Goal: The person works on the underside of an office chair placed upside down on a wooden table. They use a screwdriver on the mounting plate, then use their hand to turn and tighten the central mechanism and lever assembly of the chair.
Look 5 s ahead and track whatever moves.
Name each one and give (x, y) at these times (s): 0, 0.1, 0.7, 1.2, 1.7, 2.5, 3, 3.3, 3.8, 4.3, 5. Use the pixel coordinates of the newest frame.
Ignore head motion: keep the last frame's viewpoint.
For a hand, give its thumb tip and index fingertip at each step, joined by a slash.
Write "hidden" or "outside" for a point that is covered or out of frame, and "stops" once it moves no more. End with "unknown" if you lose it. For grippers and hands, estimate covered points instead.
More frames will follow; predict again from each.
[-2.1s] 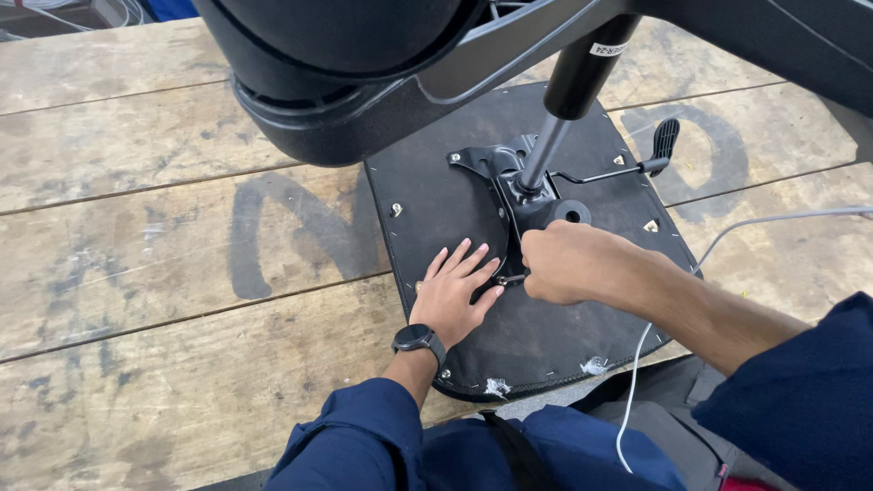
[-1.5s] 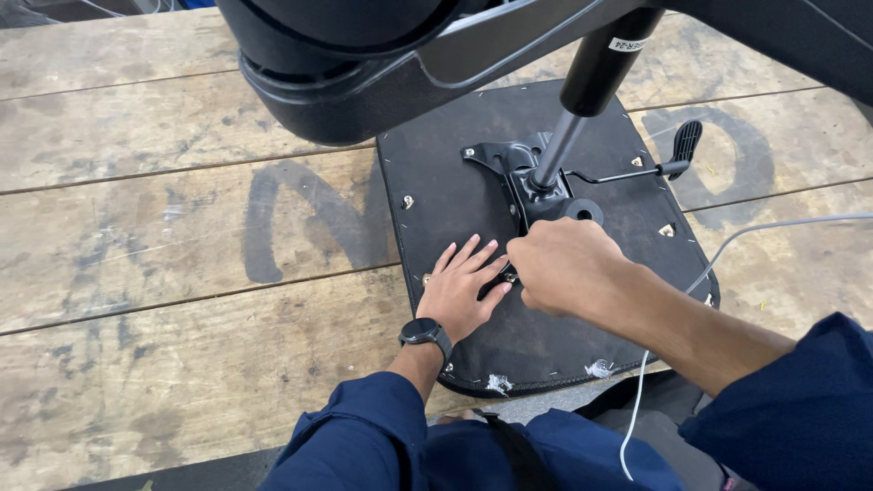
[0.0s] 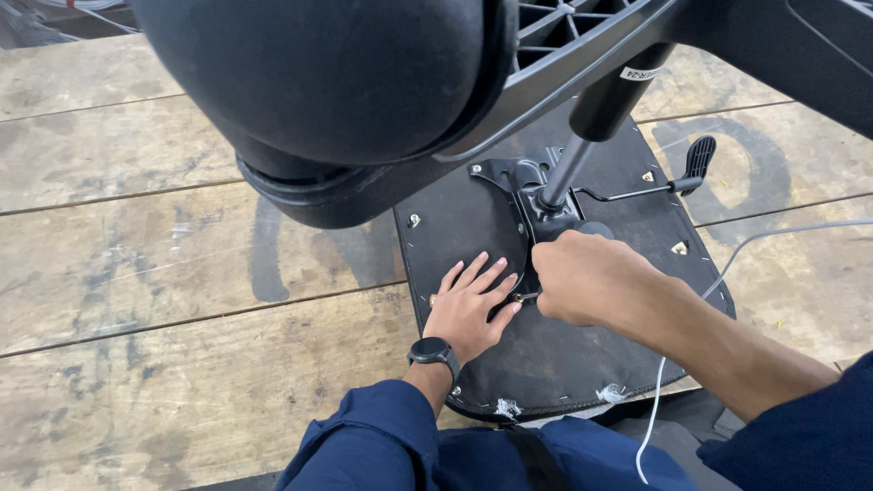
left hand: (516, 307)/(515, 278) (516, 307)/(515, 279) (514, 307)/(513, 277) (515, 309)/(513, 282) (539, 300)/(516, 244) (530, 304)/(517, 248) (524, 301)/(509, 246) (526, 299)/(514, 245) (525, 296)/(517, 252) (524, 294)/(521, 250) (530, 300)/(511, 255)
right hand: (564, 300)/(569, 288) (558, 298)/(563, 286) (546, 300)/(551, 285) (537, 303)/(545, 283) (524, 298)/(519, 264) (528, 282)/(532, 249) (522, 286)/(521, 268) (529, 298)/(526, 281) (511, 286)/(509, 275) (499, 281)/(502, 280) (530, 307)/(557, 288)

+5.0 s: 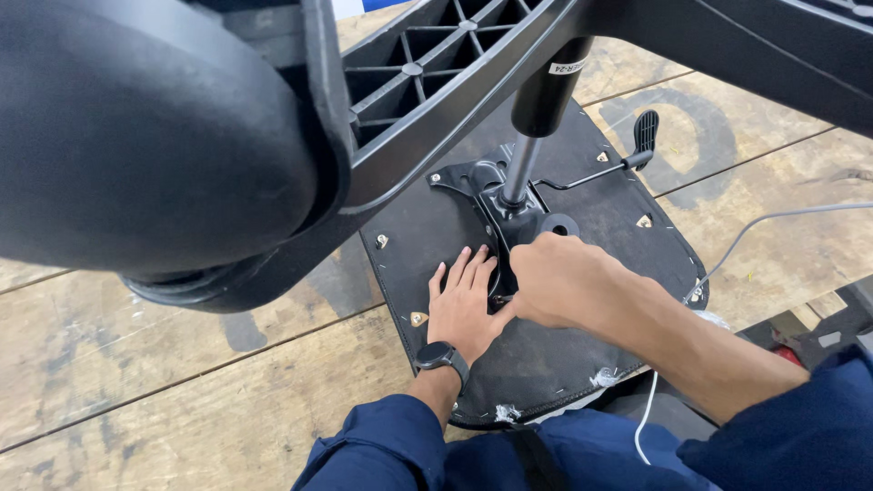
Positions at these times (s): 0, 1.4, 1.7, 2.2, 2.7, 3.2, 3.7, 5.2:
black-handled screwdriver: (510, 297) (495, 294) hidden hidden hidden (498, 293) (541, 279) (528, 289)
right hand: (520, 309)/(543, 285) (510, 274)/(511, 267) (497, 295)/(490, 287) (512, 280)/(511, 272) (498, 287)/(500, 280) (524, 285)/(529, 268) (538, 267)/(540, 277) (553, 285)/(563, 265)

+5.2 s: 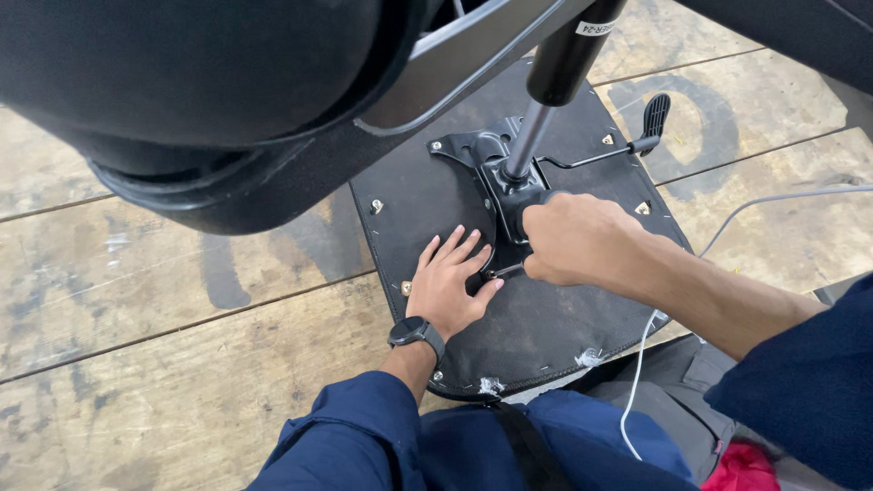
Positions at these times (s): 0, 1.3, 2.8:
black-handled screwdriver: (517, 267) (496, 274) (531, 258)
right hand: (542, 265)/(554, 246) (521, 279)/(529, 264) (534, 226)/(567, 243)

